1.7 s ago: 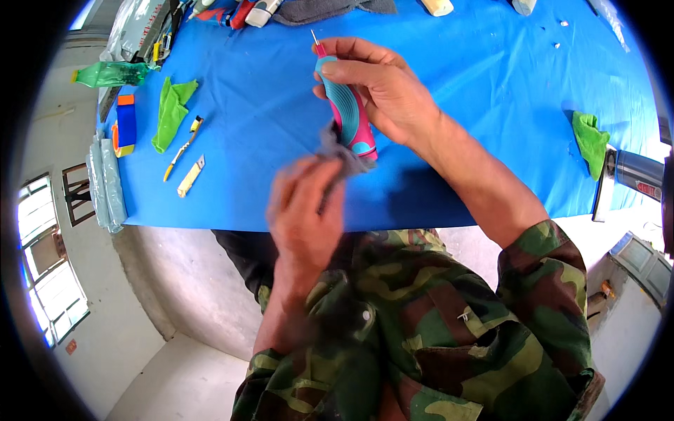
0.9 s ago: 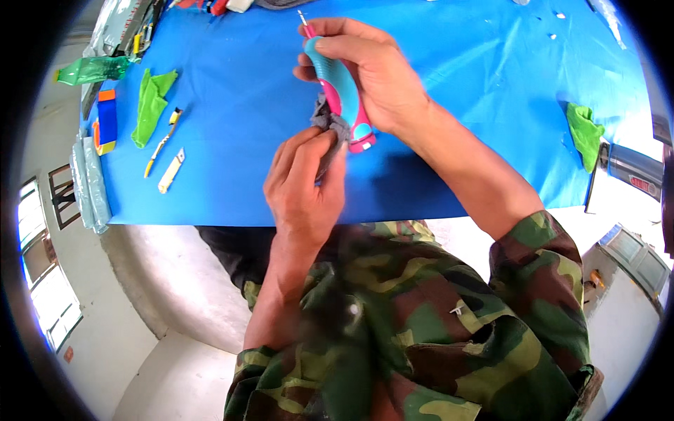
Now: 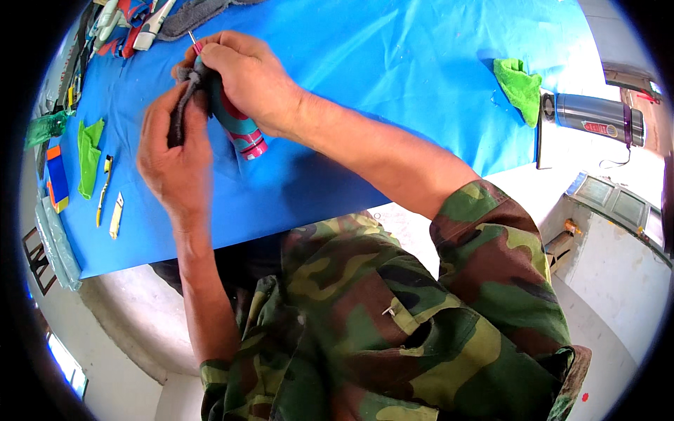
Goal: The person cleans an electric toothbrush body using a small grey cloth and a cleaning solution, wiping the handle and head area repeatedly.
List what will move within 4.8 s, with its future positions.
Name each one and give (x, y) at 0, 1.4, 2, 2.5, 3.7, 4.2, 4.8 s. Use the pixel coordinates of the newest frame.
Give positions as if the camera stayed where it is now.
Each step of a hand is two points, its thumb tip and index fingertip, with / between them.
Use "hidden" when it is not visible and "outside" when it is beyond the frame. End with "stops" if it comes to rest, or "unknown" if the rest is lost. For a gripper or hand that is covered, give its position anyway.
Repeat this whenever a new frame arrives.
pink and teal electric toothbrush handle: (224, 105) (238, 110) (241, 100) (239, 101) (242, 97) (240, 97) (236, 103)
small grey cloth: (186, 97) (212, 87) (249, 141) (231, 145) (243, 140) (260, 159) (222, 112)
left hand: (194, 97)/(185, 86) (214, 96)/(204, 78) (264, 169)/(258, 148) (230, 167)/(220, 151) (253, 152)/(242, 142) (271, 184)/(263, 167) (236, 126)/(222, 111)
right hand: (202, 52)/(188, 60) (213, 49)/(200, 59) (223, 47)/(207, 58) (220, 44)/(203, 58) (225, 40)/(207, 53) (223, 43)/(206, 54) (216, 50)/(200, 58)

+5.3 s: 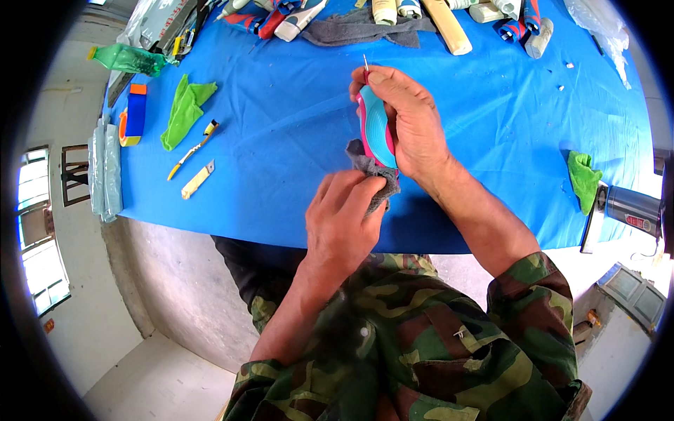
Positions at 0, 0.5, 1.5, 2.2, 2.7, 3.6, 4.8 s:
pink and teal electric toothbrush handle: (377, 131) (377, 129) (379, 135) (374, 142) (363, 146) (358, 156) (390, 153)
small grey cloth: (374, 176) (377, 188) (359, 142) (352, 105) (331, 105) (323, 138) (370, 114)
left hand: (377, 194)/(379, 180) (377, 208)/(379, 192) (361, 157)/(355, 151) (361, 116)/(355, 103) (340, 91)/(331, 90) (328, 112)/(326, 121) (383, 115)/(379, 106)
right hand: (372, 78)/(356, 77) (373, 79)/(357, 77) (381, 71)/(355, 74) (375, 74)/(347, 78) (354, 84)/(335, 84) (358, 95)/(343, 92) (407, 110)/(402, 92)

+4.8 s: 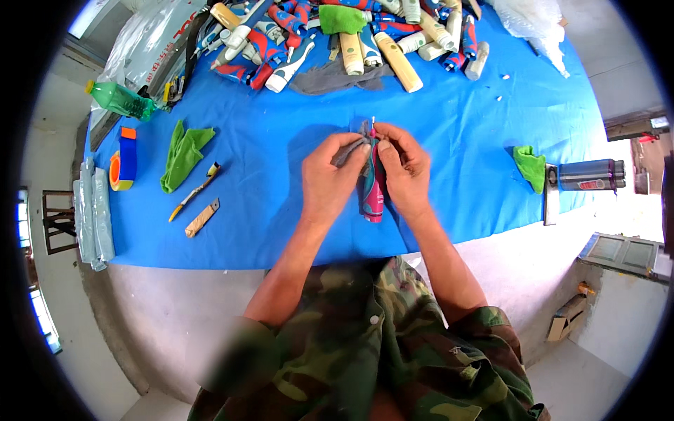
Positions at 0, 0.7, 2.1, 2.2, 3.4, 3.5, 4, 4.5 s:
pink and teal electric toothbrush handle: (373, 177) (362, 180) (386, 175) (386, 176) (395, 176) stops
small grey cloth: (354, 148) (350, 151) (373, 188) (373, 189) (384, 171) (384, 171) (381, 190) (376, 201)
left hand: (364, 148)/(359, 141) (356, 155)/(355, 142) (366, 220)/(374, 200) (367, 222)/(375, 202) (382, 202)/(386, 181) (381, 204)/(386, 183) (377, 215)/(380, 197) (371, 227)/(377, 211)
right hand: (382, 142)/(376, 128) (375, 144)/(375, 127) (399, 146)/(397, 128) (401, 146)/(399, 127) (406, 148)/(402, 127) stops

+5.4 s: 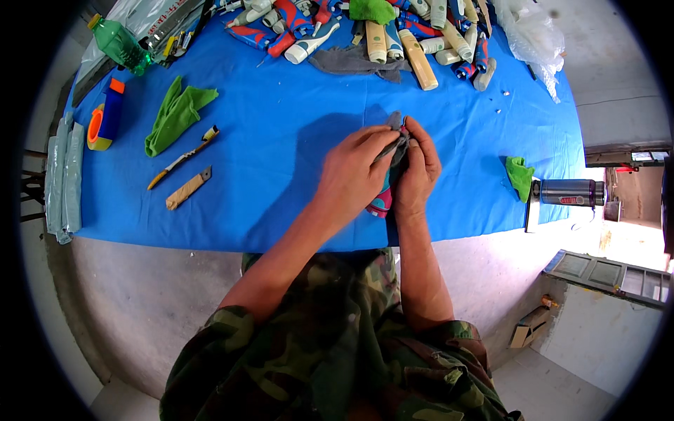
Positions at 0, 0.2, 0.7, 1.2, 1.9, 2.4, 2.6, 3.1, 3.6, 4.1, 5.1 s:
pink and teal electric toothbrush handle: (390, 176) (390, 176) (394, 173) (397, 170) (397, 169) (394, 178) (394, 177) (398, 176) (401, 177) (407, 176) (432, 183)
small grey cloth: (395, 145) (394, 152) (386, 167) (382, 186) (379, 185) (402, 146) (401, 148) (400, 155) (397, 161) (396, 173) (404, 203)
left hand: (388, 151)/(394, 132) (395, 148)/(398, 133) (381, 173)/(382, 161) (373, 198)/(378, 183) (367, 198)/(373, 180) (400, 149)/(401, 134) (394, 151)/(399, 136) (395, 161)/(397, 149) (391, 172)/(394, 161) (388, 187)/(393, 179) (392, 215)/(399, 206)
right hand: (410, 140)/(407, 120) (411, 140)/(409, 121) (414, 139)/(411, 120) (417, 139)/(416, 120) (421, 137)/(417, 119) (417, 139)/(413, 121) (416, 139)/(412, 122) (421, 140)/(417, 123) (423, 142)/(420, 125) (432, 142)/(429, 126) (456, 150)/(455, 130)

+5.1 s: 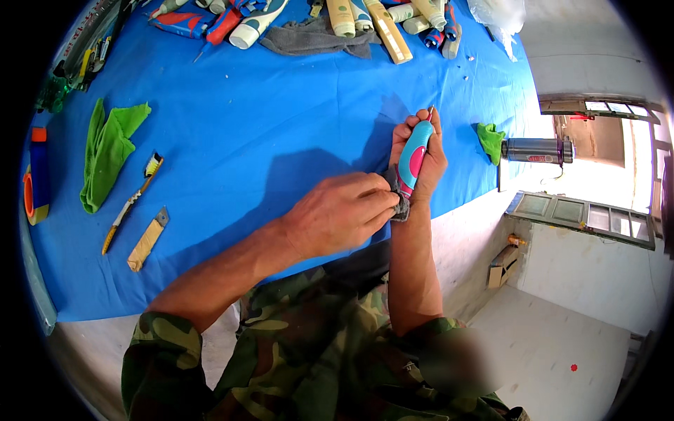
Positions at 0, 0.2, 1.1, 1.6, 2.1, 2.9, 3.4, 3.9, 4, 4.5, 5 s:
pink and teal electric toothbrush handle: (412, 163) (412, 166) (356, 162) (363, 162) (367, 164) (380, 160) (383, 155) (372, 164) (366, 166) (366, 168) (375, 164)
small grey cloth: (397, 197) (389, 173) (333, 116) (341, 118) (348, 128) (367, 172) (376, 186) (359, 143) (349, 134) (341, 120) (352, 137)
left hand: (385, 211)/(394, 202) (378, 179)/(383, 166) (359, 118)/(353, 116) (353, 108)/(354, 113) (358, 128)/(357, 118) (371, 175)/(370, 166) (377, 190)/(378, 179) (364, 144)/(357, 135) (353, 133)/(349, 123) (350, 117)/(343, 113) (364, 137)/(355, 136)
right hand: (434, 126)/(430, 104) (434, 129)/(428, 106) (362, 179)/(367, 149) (386, 171)/(368, 145) (391, 174)/(371, 147) (404, 172)/(383, 147) (407, 168)/(383, 146) (397, 173)/(373, 148) (391, 174)/(367, 149) (384, 176)/(366, 150) (398, 171)/(373, 148)

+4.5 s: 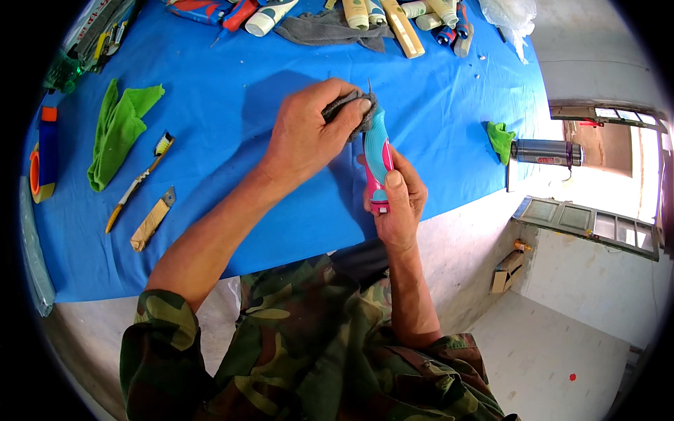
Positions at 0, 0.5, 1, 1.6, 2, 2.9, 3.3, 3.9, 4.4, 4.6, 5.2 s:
pink and teal electric toothbrush handle: (377, 158) (386, 155) (402, 148) (391, 151) (385, 157) (381, 155) (398, 147) (413, 142) (388, 148) (381, 155) (377, 159)
small grey cloth: (354, 109) (365, 127) (381, 160) (375, 143) (360, 114) (358, 119) (374, 158) (392, 182) (375, 146) (366, 129) (357, 113)
left hand: (363, 106)/(356, 102) (377, 127)/(368, 126) (389, 166)/(381, 157) (384, 147)/(376, 134) (374, 118)/(364, 108) (372, 117)/(359, 116) (386, 150)/(373, 150) (396, 184)/(389, 176) (384, 147)/(378, 136) (375, 127)/(368, 116) (368, 106)/(359, 104)
right hand: (395, 167)/(377, 141) (409, 163)/(384, 140) (421, 160)/(396, 137) (418, 158)/(396, 131) (412, 160)/(388, 135) (399, 161)/(391, 132) (417, 154)/(405, 128) (437, 155)/(413, 126) (403, 158)/(391, 128) (392, 165)/(381, 133) (395, 163)/(376, 131)

